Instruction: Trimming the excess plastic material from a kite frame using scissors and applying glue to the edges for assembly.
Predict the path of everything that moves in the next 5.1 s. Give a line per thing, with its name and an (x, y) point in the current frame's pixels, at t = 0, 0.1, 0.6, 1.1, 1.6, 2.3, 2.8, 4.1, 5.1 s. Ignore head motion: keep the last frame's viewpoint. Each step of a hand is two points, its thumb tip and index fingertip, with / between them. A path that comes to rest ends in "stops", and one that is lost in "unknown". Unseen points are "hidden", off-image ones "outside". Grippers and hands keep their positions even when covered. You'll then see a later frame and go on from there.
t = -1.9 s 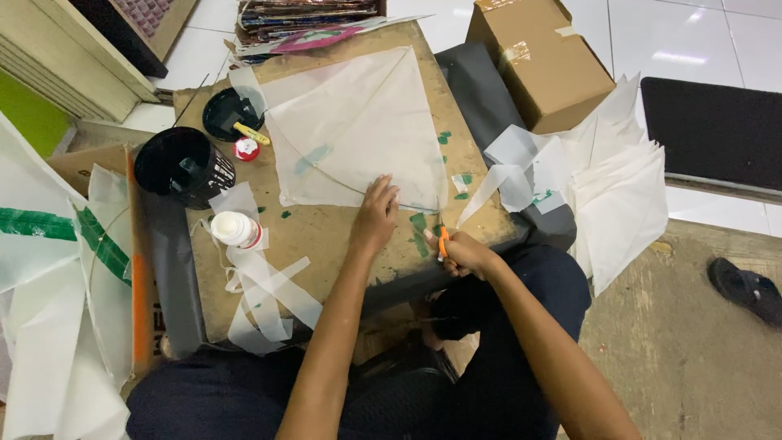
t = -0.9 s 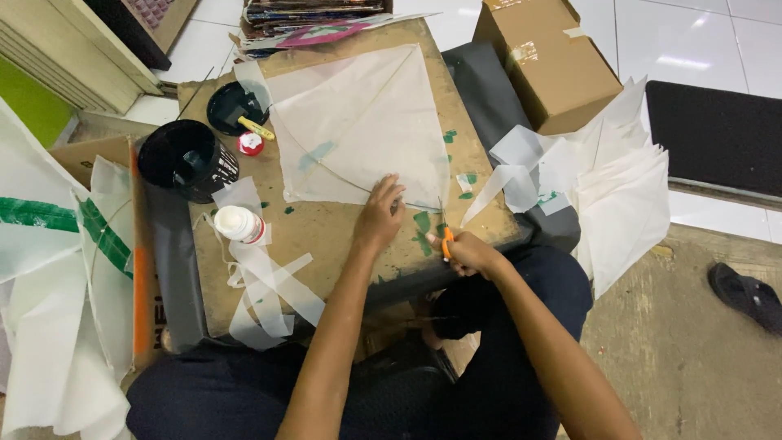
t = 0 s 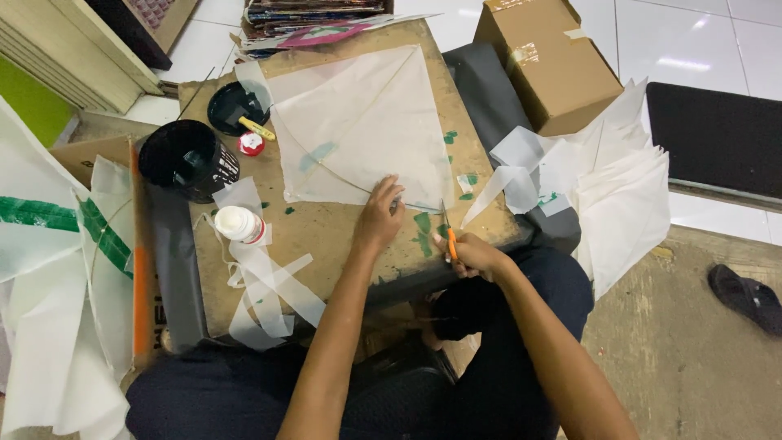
orange-handled scissors: (450, 237) (451, 236) (451, 234) (449, 233) (448, 231) (445, 229) (445, 227) (446, 221) (452, 226)
right hand: (436, 243)/(445, 260) (438, 243)/(447, 260) (433, 237)/(446, 255) (430, 233)/(446, 256) (429, 230)/(445, 254) (425, 228)/(441, 250) (424, 227)/(438, 250) (428, 219)/(441, 244) (432, 228)/(448, 250)

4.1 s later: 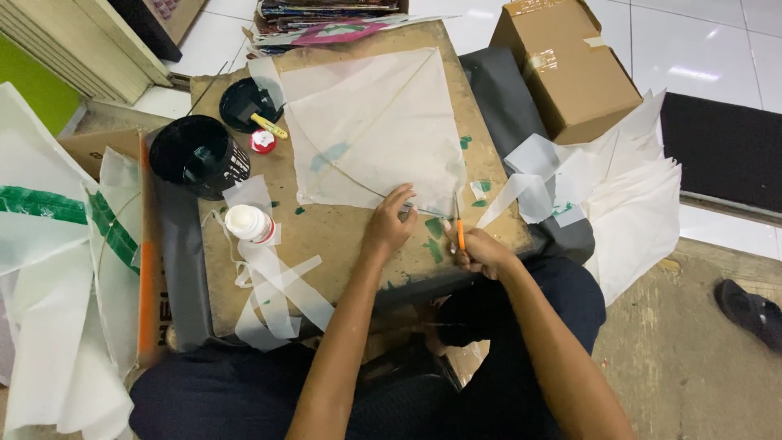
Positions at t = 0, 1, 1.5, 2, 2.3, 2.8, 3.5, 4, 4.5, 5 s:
left hand: (413, 210)/(416, 196) (416, 217)/(419, 203) (420, 216)/(420, 204) (426, 217)/(425, 208) (426, 214)/(425, 210) (432, 207)/(427, 205) (423, 201)/(425, 195) (417, 200)/(422, 194) stops
right hand: (441, 224)/(453, 250) (445, 234)/(460, 257) (451, 239)/(461, 256) (451, 235)/(465, 256) (449, 232)/(463, 254) (452, 232)/(463, 253) (450, 227)/(466, 250) (448, 227)/(462, 249) (451, 232)/(464, 251) (447, 224)/(462, 245)

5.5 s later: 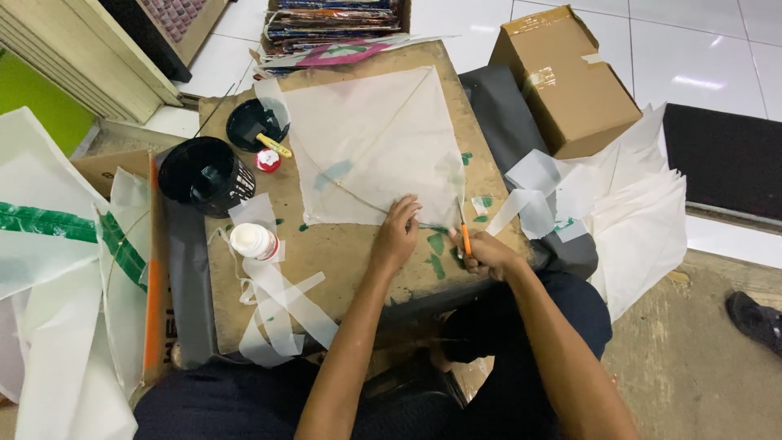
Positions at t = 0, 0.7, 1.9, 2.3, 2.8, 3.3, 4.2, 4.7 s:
orange-handled scissors: (464, 233) (463, 231) (466, 231) (465, 224) (466, 225) (464, 222) (464, 217) (464, 216)
right hand: (446, 235)/(460, 255) (445, 231)/(456, 250) (448, 232)/(461, 251) (448, 219)/(456, 241) (448, 226)/(459, 243) (448, 226)/(459, 241) (445, 222)/(458, 234) (444, 220)/(458, 234)

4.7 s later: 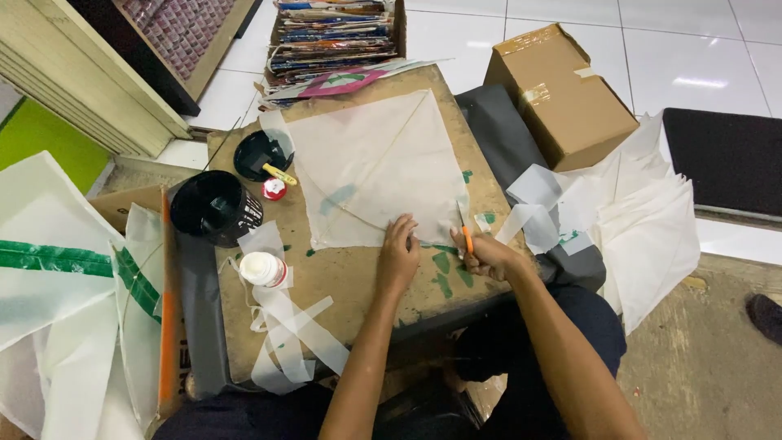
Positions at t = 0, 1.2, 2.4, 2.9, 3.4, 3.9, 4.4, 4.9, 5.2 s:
left hand: (413, 239)/(417, 227) (414, 238)/(418, 224) (423, 239)/(423, 227) (433, 242)/(431, 228) stops
right hand: (448, 238)/(463, 252) (446, 225)/(460, 244) (453, 228)/(465, 250) (451, 222)/(466, 243) (448, 227)/(466, 247) (446, 229)/(462, 249) (447, 222)/(461, 241) stops

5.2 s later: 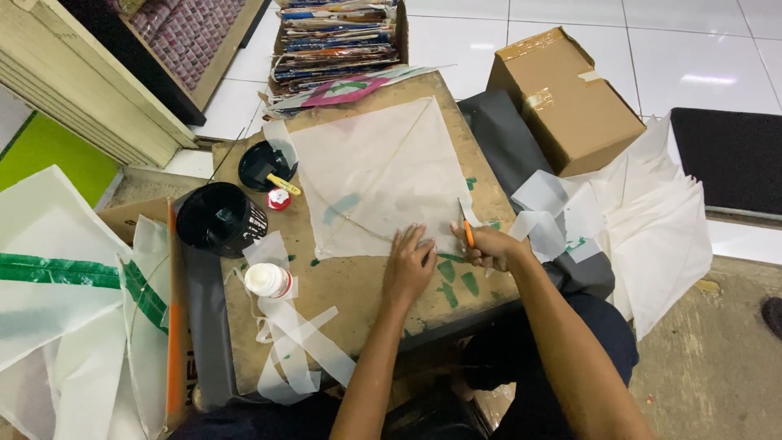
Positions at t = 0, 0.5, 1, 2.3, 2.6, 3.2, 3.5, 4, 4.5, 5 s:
orange-handled scissors: (468, 229) (478, 245) (502, 234) (473, 239) (470, 237) (471, 237) (472, 235) (469, 230) (468, 226) (466, 222)
left hand: (434, 248)/(434, 241) (436, 251)/(432, 248) (441, 254)/(439, 238) (444, 254)/(443, 243) (443, 254)/(442, 243) (425, 246)/(422, 231) stops
right hand: (449, 228)/(463, 243) (459, 242)/(475, 265) (496, 223)/(507, 263) (452, 237)/(465, 262) (451, 234)/(462, 259) (452, 238)/(466, 258) (454, 231)/(467, 255) (451, 230)/(464, 254) (451, 230)/(463, 248) (447, 221)/(459, 244)

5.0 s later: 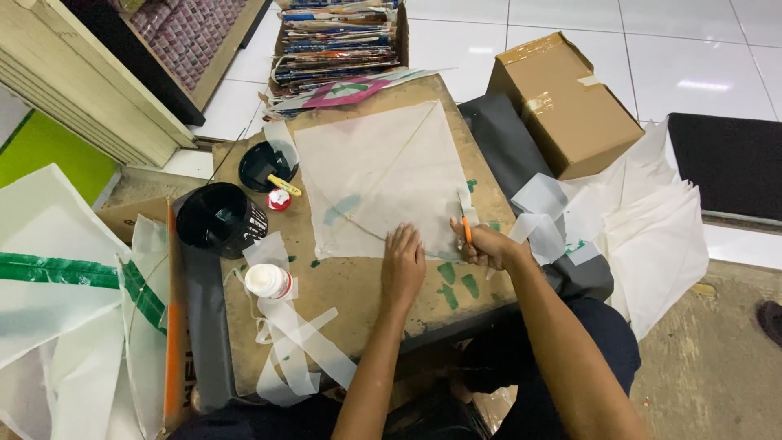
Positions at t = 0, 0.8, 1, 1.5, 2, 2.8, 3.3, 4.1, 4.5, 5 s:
orange-handled scissors: (466, 224) (465, 223) (468, 223) (464, 222) (465, 221) (462, 214) (462, 209) (459, 204) stops
left hand: (422, 245)/(418, 233) (422, 245)/(418, 232) (422, 243)/(415, 228) (421, 213)/(414, 199) stops
right hand: (447, 222)/(458, 245) (449, 225)/(462, 242) (453, 218)/(464, 244) (449, 214)/(460, 239) (449, 221)/(463, 239) (448, 214)/(456, 232) (447, 209)/(457, 231) (443, 204)/(455, 223) stops

